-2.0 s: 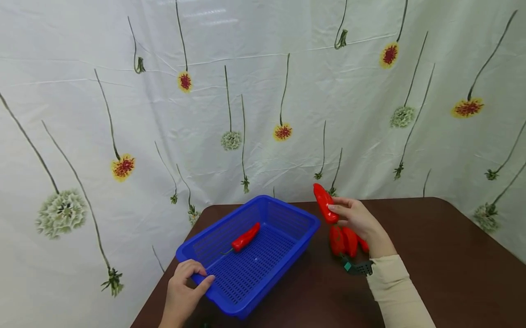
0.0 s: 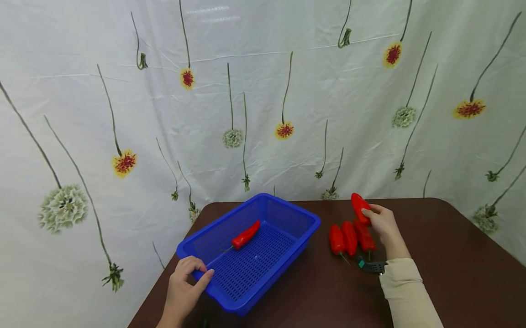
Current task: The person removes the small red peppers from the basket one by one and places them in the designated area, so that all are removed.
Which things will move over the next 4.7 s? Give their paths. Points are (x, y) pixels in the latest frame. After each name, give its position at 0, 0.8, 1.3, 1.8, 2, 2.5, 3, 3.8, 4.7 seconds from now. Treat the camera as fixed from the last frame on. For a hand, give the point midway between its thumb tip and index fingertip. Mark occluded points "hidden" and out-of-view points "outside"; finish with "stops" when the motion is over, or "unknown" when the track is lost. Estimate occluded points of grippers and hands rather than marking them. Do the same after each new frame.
small red pepper: (361, 209) (370, 218) (377, 222) (377, 228) (376, 229) (375, 230) stops
right hand: (353, 207) (364, 216) (370, 221) (369, 227) (368, 228) (367, 230) (367, 230) (372, 227) (342, 207)

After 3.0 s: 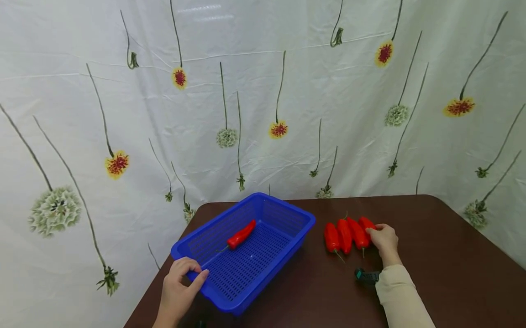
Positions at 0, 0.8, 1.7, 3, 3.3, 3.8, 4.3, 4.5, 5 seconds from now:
right hand: (361, 228) (365, 224) (336, 205) (270, 206) (258, 205) (244, 211) (250, 212) (249, 212) (246, 215)

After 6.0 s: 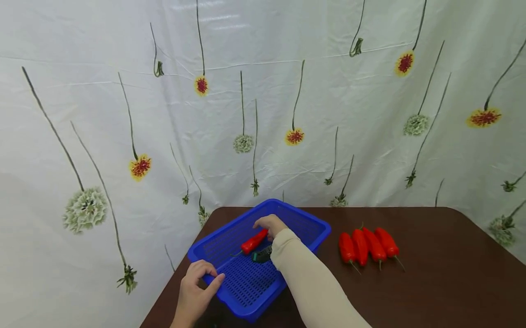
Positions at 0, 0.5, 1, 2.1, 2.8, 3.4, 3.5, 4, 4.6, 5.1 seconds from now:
small red pepper: (256, 241) (255, 241) (254, 242) (245, 244) (243, 241) (241, 238) (241, 238) (240, 234) (237, 225) (237, 214)
right hand: (251, 225) (247, 232) (245, 234) (241, 235) (239, 234) (239, 228) (237, 229) (233, 228) (231, 216) (230, 206)

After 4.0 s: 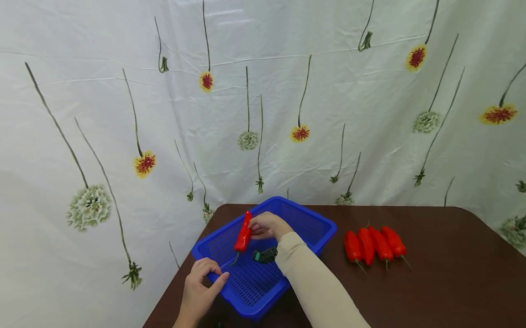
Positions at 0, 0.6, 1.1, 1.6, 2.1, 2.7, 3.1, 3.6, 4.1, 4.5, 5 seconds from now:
small red pepper: (244, 232) (241, 223) (241, 212) (248, 207) (266, 208) (283, 212) (292, 219) (302, 221) (317, 226) (330, 226) (349, 225)
right hand: (237, 226) (235, 214) (235, 204) (241, 198) (259, 199) (277, 202) (285, 208) (296, 210) (309, 214) (323, 215) (342, 214)

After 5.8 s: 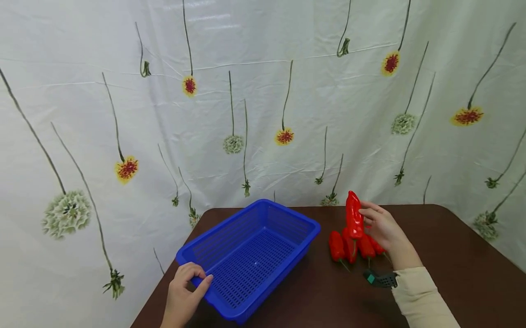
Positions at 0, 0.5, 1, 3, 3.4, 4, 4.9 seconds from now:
small red pepper: (354, 215) (366, 213) (374, 216) hidden (394, 229) (393, 235) (393, 237)
right hand: (347, 204) (359, 203) (367, 205) unknown

